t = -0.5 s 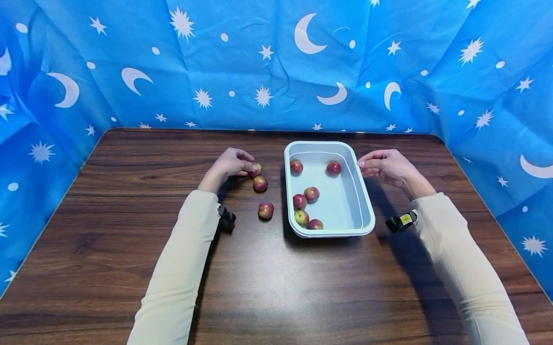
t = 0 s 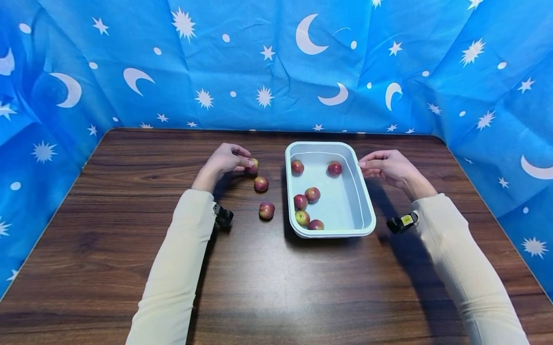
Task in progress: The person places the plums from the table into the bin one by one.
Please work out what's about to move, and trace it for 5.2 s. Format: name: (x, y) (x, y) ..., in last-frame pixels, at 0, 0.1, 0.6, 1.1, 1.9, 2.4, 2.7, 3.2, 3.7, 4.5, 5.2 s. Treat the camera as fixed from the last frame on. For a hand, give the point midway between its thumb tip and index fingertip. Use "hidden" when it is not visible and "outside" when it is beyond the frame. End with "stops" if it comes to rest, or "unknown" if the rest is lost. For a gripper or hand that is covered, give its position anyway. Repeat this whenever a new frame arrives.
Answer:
red and yellow plum: (251, 166) (251, 165) (250, 161) (252, 156) (261, 146) (269, 141) (276, 140) (290, 139) (302, 141) (322, 177) (322, 177)
left hand: (248, 159) (247, 158) (245, 156) (248, 150) (257, 139) (264, 133) (272, 131) (287, 130) (300, 133) (308, 139) (299, 137)

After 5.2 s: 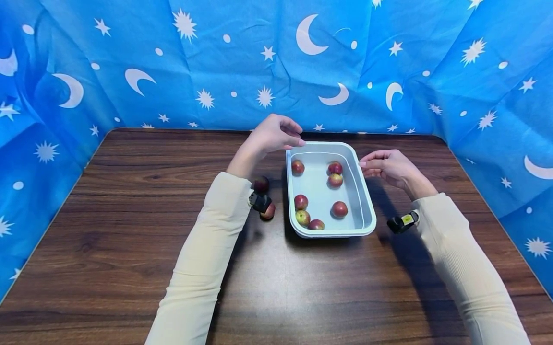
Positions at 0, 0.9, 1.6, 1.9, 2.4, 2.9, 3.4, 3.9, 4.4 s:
left hand: (300, 136) (282, 143) (266, 153) (260, 159) (257, 170) (257, 176) stops

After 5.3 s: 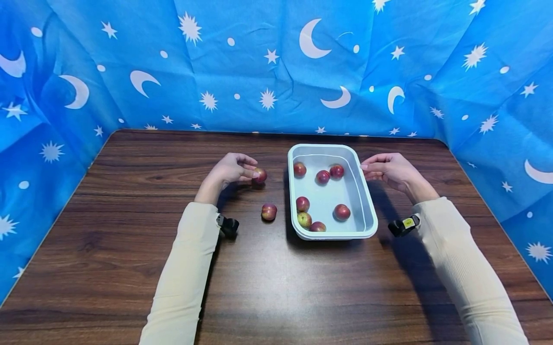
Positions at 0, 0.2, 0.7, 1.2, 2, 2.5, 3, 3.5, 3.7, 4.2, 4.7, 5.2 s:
red and yellow plum: (258, 176) (258, 174) (257, 165) (259, 156) (270, 143) (290, 145) (302, 151) (310, 154) (311, 154) (302, 191) stops
left hand: (253, 170) (252, 167) (251, 159) (253, 149) (265, 136) (285, 138) (298, 144) (306, 145) (308, 147) (305, 145) (294, 142) (276, 146)

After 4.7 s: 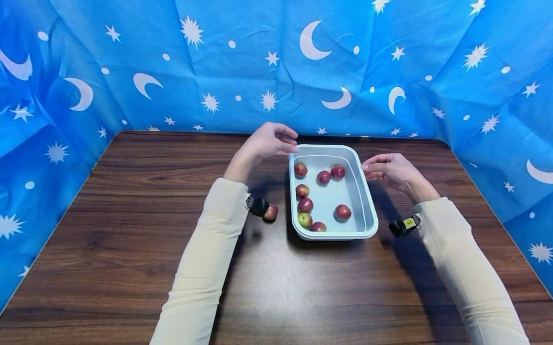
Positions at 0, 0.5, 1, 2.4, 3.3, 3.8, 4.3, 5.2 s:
red and yellow plum: (270, 213) (270, 213) (270, 213) (270, 213) (269, 213) (267, 211) (262, 204) (264, 176)
left hand: (295, 143) (276, 147) (265, 157) (263, 191) (267, 204) (263, 202) (258, 195) (260, 168)

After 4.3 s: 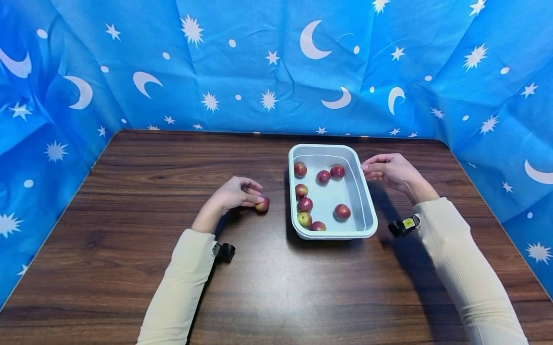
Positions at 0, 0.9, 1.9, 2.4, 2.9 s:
red and yellow plum: (262, 203) (264, 175) (290, 158) (305, 161) (315, 186)
left hand: (258, 194) (259, 167) (287, 149) (302, 152) (298, 151)

